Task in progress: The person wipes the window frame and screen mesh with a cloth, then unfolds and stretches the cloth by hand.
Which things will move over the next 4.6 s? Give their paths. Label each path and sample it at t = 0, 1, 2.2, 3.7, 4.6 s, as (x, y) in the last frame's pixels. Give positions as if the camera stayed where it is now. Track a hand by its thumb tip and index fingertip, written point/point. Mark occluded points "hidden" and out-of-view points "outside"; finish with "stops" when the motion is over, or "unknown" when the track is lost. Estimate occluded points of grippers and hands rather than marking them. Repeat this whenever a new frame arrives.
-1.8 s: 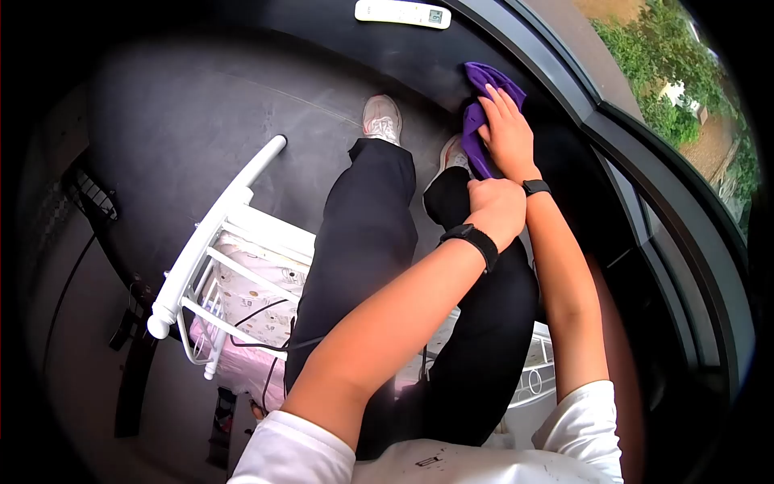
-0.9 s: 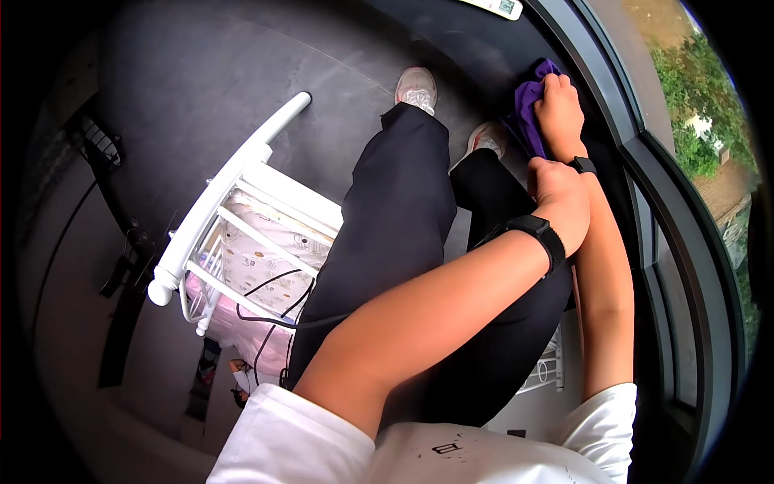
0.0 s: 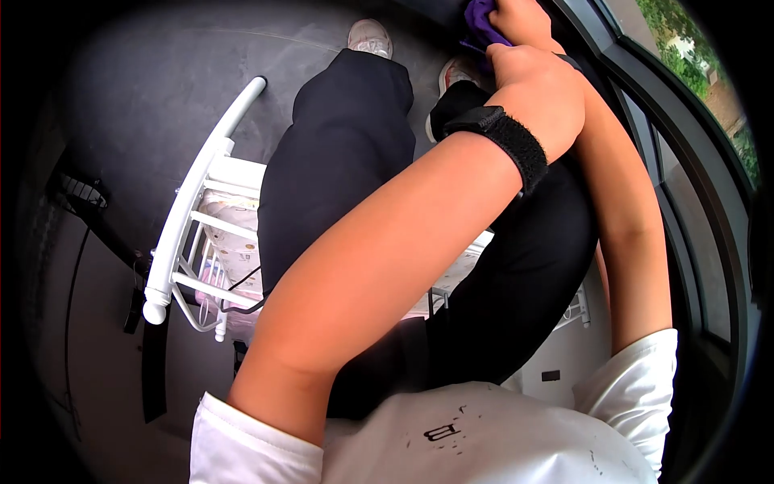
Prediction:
purple cloth: (480, 22) hidden (536, 65) outside (364, 1)

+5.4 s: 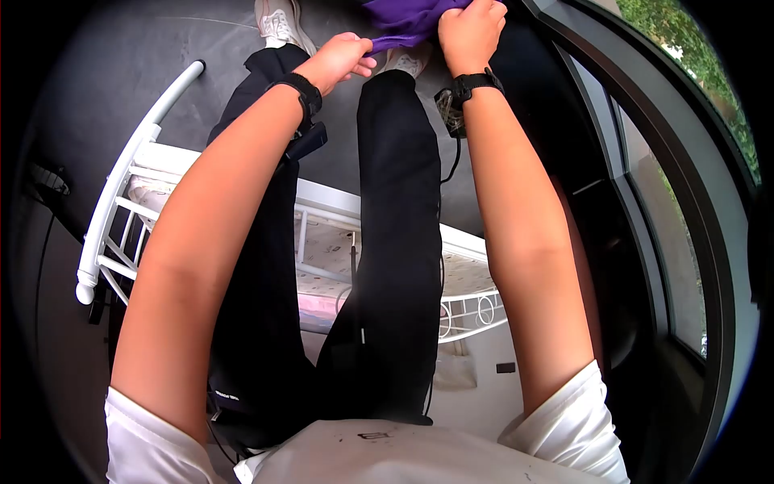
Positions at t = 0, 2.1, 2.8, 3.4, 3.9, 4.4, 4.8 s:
purple cloth: (409, 17) (486, 38) (514, 73) (541, 109) (559, 111) (568, 122) (575, 143)
left hand: (371, 45)/(370, 51) (508, 20)/(521, 12) (520, 62)/(549, 63) (552, 104)/(576, 102) (560, 104)/(582, 112) (580, 121)/(590, 125) (580, 142)/(592, 147)
right hand: (463, 9)/outside (520, 72)/(523, 69) (501, 92)/(514, 95) (516, 126)/(508, 126) (525, 131)/(516, 131) (532, 135)/(523, 132) (549, 162)/(541, 160)

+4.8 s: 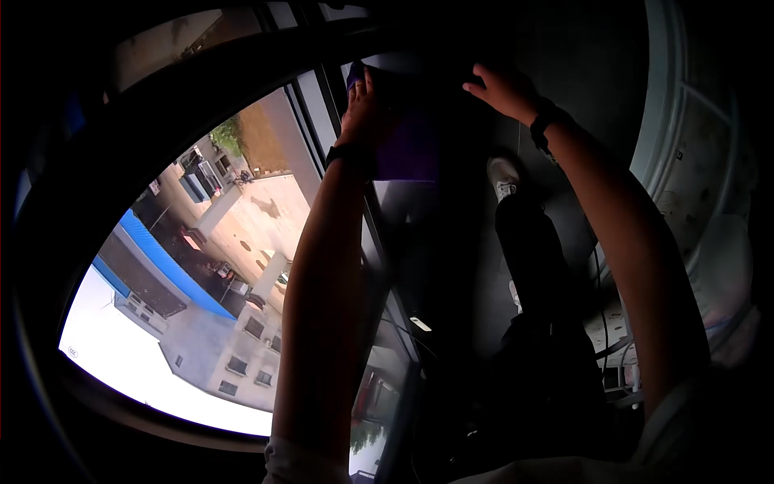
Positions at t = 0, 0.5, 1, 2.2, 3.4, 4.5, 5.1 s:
purple cloth: (408, 133) (415, 130) (456, 359) outside outside outside outside
left hand: (395, 109)/(365, 68) (452, 138)/(455, 126) (435, 368)/(434, 365) outside outside outside outside
right hand: (467, 88)/(480, 80) (500, 151)/(510, 148) (479, 345)/(478, 337) outside outside outside outside

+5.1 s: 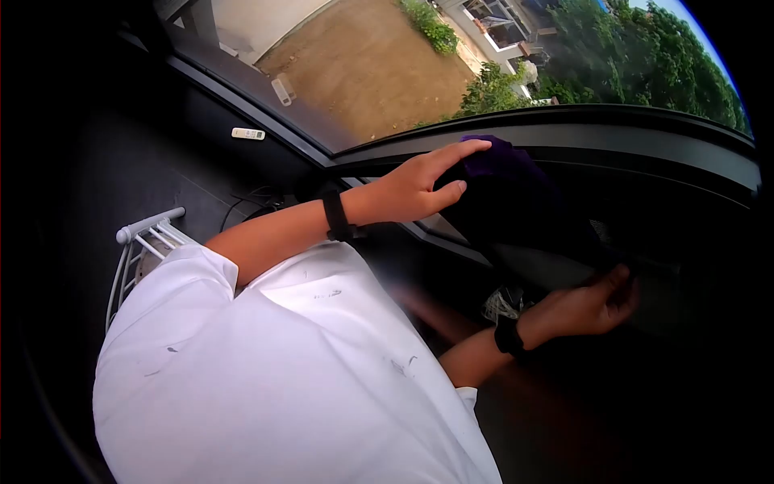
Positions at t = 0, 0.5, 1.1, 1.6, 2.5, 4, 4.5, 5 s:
purple cloth: (520, 203) (522, 199) (554, 205) (559, 220) (596, 236) (620, 243) (627, 257) (618, 263)
left hand: (462, 186)/(489, 144) (467, 174)/(501, 141) (498, 166)/(535, 132) (504, 172)/(536, 135) (541, 199)/(586, 190) (608, 231)/(607, 235) (614, 234)/(615, 239) (620, 230)/(611, 240)
right hand: (625, 268)/(629, 274) (616, 262)/(621, 265) (652, 276)/(657, 278) (639, 268)/(641, 271) (646, 265)/(642, 266) (687, 238)/(689, 253) (685, 256)/(689, 263) (687, 264)/(687, 267)

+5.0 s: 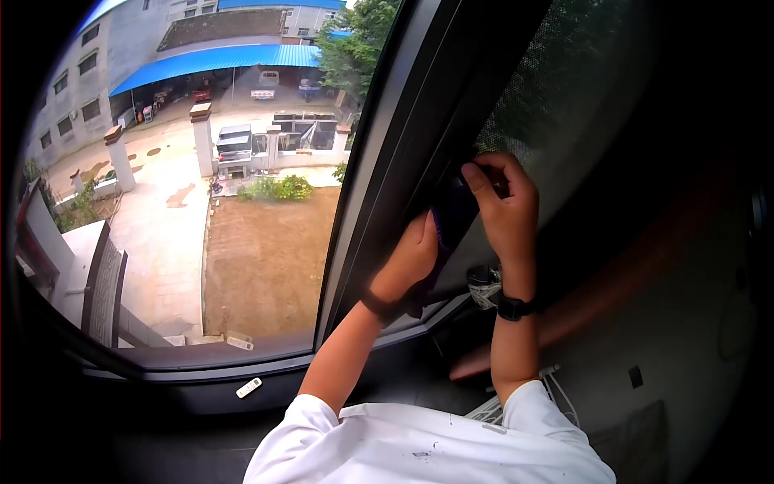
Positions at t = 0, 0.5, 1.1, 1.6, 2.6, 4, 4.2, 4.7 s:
purple cloth: (447, 230) (463, 255) (467, 279) (431, 287) (443, 285) (450, 280) (468, 250) (452, 239)
left hand: (432, 210)/(446, 214) (430, 209)/(446, 215) (440, 210)/(449, 207) (464, 216)/(461, 224) (464, 206)/(462, 214) (467, 210)/(460, 224) (463, 216)/(465, 219) (462, 220)/(462, 221)
right hand: (466, 165)/(472, 163) (517, 242)/(524, 238) (536, 286)/(537, 285) (453, 294)/(453, 296) (489, 307)/(487, 307) (499, 285)/(505, 273) (512, 224)/(516, 210) (477, 180)/(471, 168)

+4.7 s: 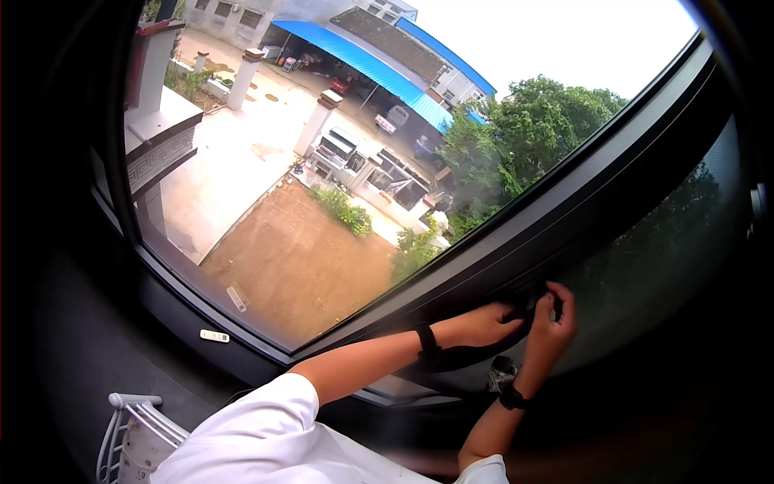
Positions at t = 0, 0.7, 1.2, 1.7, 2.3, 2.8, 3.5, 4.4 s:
left hand: (521, 323)/(519, 325) (527, 320)/(522, 323) (522, 324)/(524, 322) (519, 328)/(520, 328) (515, 329)/(518, 326) (512, 325)/(511, 328) (475, 310)/(476, 301) (463, 311)/(461, 310)
right hand: (552, 299)/(553, 289) (549, 307)/(542, 298) (550, 284)/(552, 275) (545, 287)/(551, 279) (559, 290)/(556, 286) (556, 298)/(552, 293) (528, 304)/(538, 303) (540, 324)/(543, 330)

